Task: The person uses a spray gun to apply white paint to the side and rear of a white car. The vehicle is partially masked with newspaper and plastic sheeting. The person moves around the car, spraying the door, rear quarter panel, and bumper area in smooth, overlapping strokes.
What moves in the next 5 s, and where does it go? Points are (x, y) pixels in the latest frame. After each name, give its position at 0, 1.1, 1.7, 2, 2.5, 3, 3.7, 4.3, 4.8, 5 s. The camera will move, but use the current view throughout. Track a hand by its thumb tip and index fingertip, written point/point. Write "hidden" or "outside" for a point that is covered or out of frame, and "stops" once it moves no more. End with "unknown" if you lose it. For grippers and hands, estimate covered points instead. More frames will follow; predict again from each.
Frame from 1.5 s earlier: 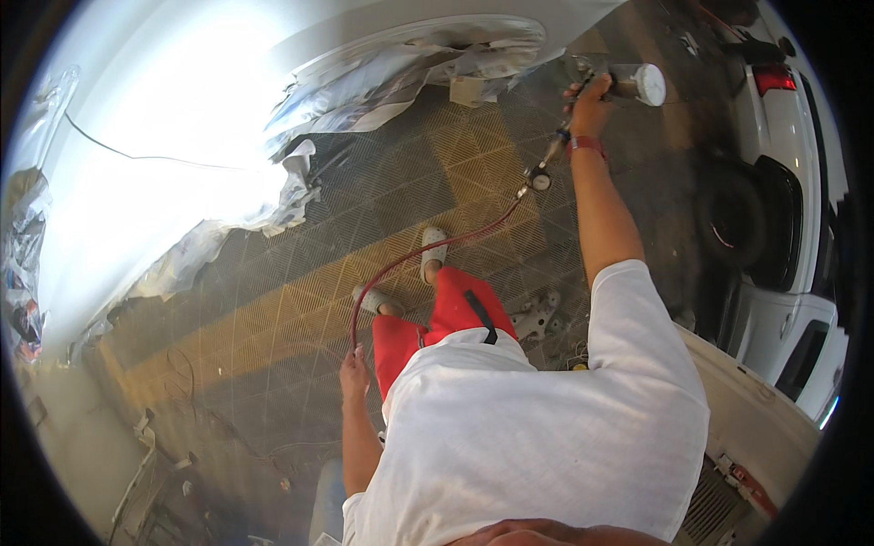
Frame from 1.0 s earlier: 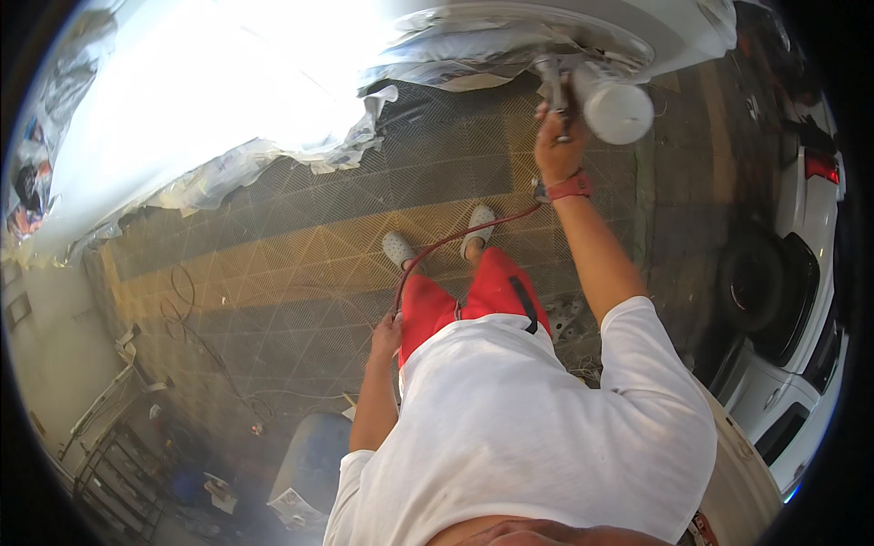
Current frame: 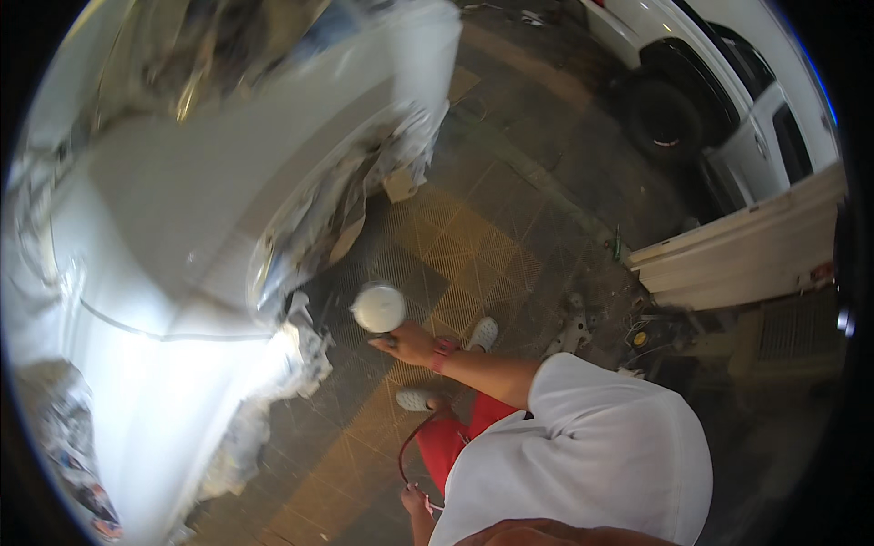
paint spray gun with white-lidded cup: (378, 315) (684, 226) (619, 84) (604, 61) (604, 59) (584, 43) outside outside (511, 20) (510, 35)
red air hose: (406, 444) (466, 258) (570, 141) (582, 126) (598, 143) (614, 162) (570, 213) (563, 158) (569, 200) (573, 209)
left hand: (410, 482)/(416, 483) (436, 275)/(426, 276) (590, 104)/(593, 112) (584, 85)/(587, 92) (597, 89)/(598, 94) (586, 85)/(589, 92) (587, 272)/(583, 286) (592, 201)/(595, 218) (612, 229)/(621, 236) (617, 237)/(627, 244)
right hand: (373, 346)/(375, 332) (684, 217)/(670, 215) (620, 75)/(603, 81) (607, 54)/(591, 59) (611, 53)/(597, 58) (594, 41)/(580, 48) outside/(504, 7) outside/(497, 7) (518, 26)/(511, 42) (522, 39)/(516, 57)

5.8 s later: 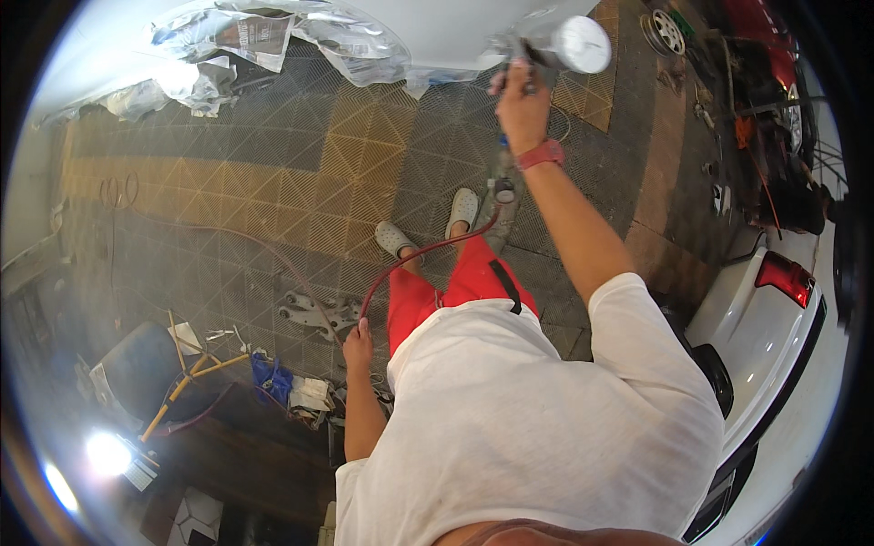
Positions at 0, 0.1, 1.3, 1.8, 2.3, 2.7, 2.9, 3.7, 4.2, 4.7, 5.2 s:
paint spray gun with white-lidded cup: (539, 49) (502, 47) (507, 71) (489, 65) (519, 82) (440, 76) (506, 85) (450, 85) (482, 101) (466, 100) (479, 112)
red air hose: (403, 261) (398, 264) (395, 261) (408, 263) (410, 251) (402, 260) (418, 253) (411, 254) (411, 244) (422, 245) (393, 227)
left hand: (362, 318)/(364, 334) (360, 326)/(363, 341) (358, 326)/(361, 344) (369, 322)/(370, 339) (368, 312)/(369, 328) (367, 323)/(370, 340) (380, 313)/(381, 329) (381, 313)/(381, 328) (381, 301)/(381, 318) (394, 292)/(391, 306) (374, 281)/(376, 296)
right hand: (513, 61)/(500, 74) (475, 61)/(468, 64) (481, 85)/(482, 77) (464, 81)/(466, 74) (497, 93)/(496, 89) (420, 93)/(427, 80) (486, 97)/(484, 99) (435, 104)/(443, 92) (463, 113)/(471, 103) (453, 113)/(460, 102) (463, 118)/(465, 111)

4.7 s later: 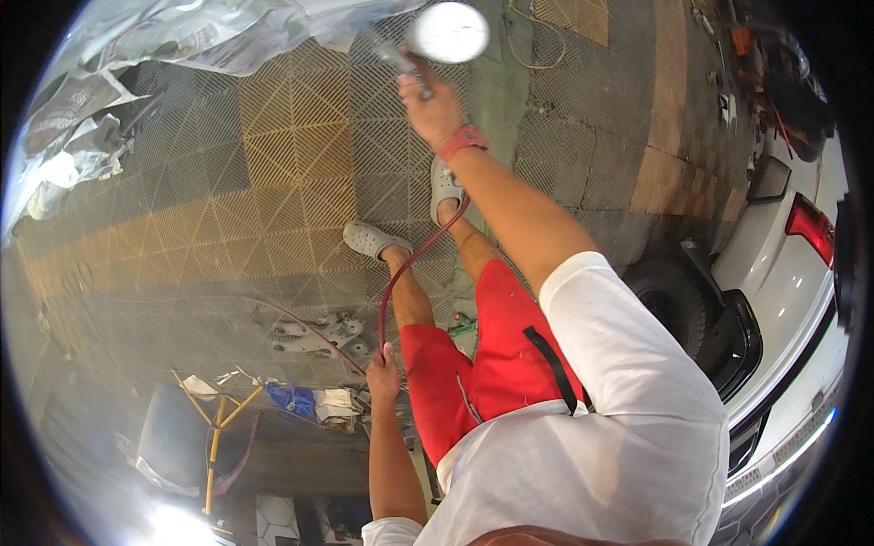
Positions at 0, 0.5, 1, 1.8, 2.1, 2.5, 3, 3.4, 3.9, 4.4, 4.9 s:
paint spray gun with white-lidded cup: (415, 48) (442, 60) (478, 29) (685, 264) (713, 312) (734, 292) (789, 244) (796, 209) (777, 201) (768, 215) (789, 210)
red air hose: (406, 265) (360, 249) (411, 243) (361, 239) (413, 232) (460, 266) (611, 215) (637, 186) (654, 219) (667, 234) (676, 220)
left hand: (388, 344)/(389, 355) (360, 336)/(368, 347) (391, 318)/(388, 329) (292, 317)/(279, 317) (315, 308)/(297, 305) (400, 336)/(375, 340) (596, 243)/(571, 236) (640, 199)/(621, 201) (653, 239)/(642, 237) (666, 256)/(654, 260) (674, 239)/(658, 241)
right hand: (398, 78)/(404, 53) (417, 77)/(417, 62) (456, 43)/(459, 37) (685, 254)/(677, 248) (715, 310)/(709, 298) (735, 295)/(731, 278) (789, 262)/(783, 238) (796, 238)/(785, 211) (780, 232)/(769, 207) (770, 244)/(759, 218) (789, 236)/(781, 216)

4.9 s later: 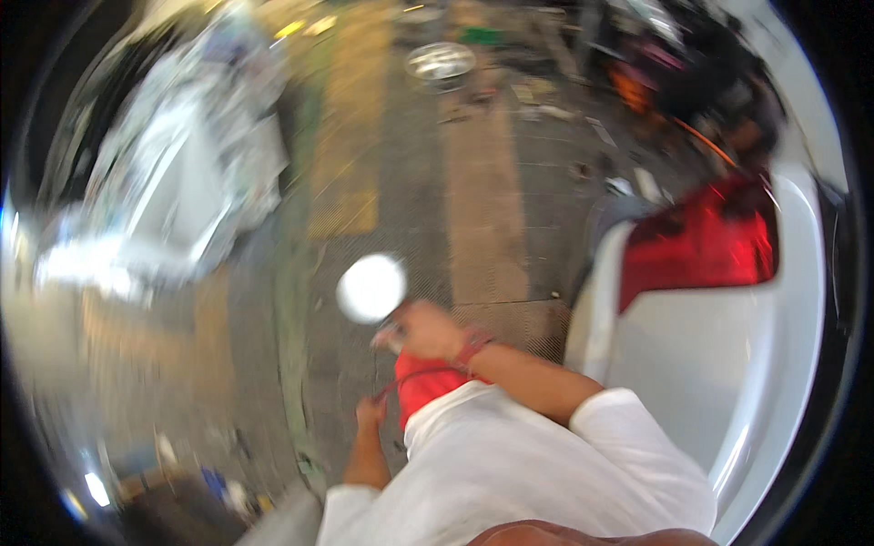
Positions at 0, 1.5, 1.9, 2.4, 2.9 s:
paint spray gun with white-lidded cup: (377, 300) (324, 197) (240, 179) (212, 204) (213, 280)
red air hose: (410, 377) (314, 372) (292, 360) (303, 378) (300, 392)
left hand: (385, 394)/(379, 398) (305, 272)/(321, 263) (282, 355)/(302, 362) (303, 452)/(309, 458) (283, 451)/(290, 461)
right hand: (378, 339)/(387, 317) (292, 211)/(306, 201) (234, 181)/(233, 197) (209, 208)/(217, 219) (210, 277)/(213, 277)

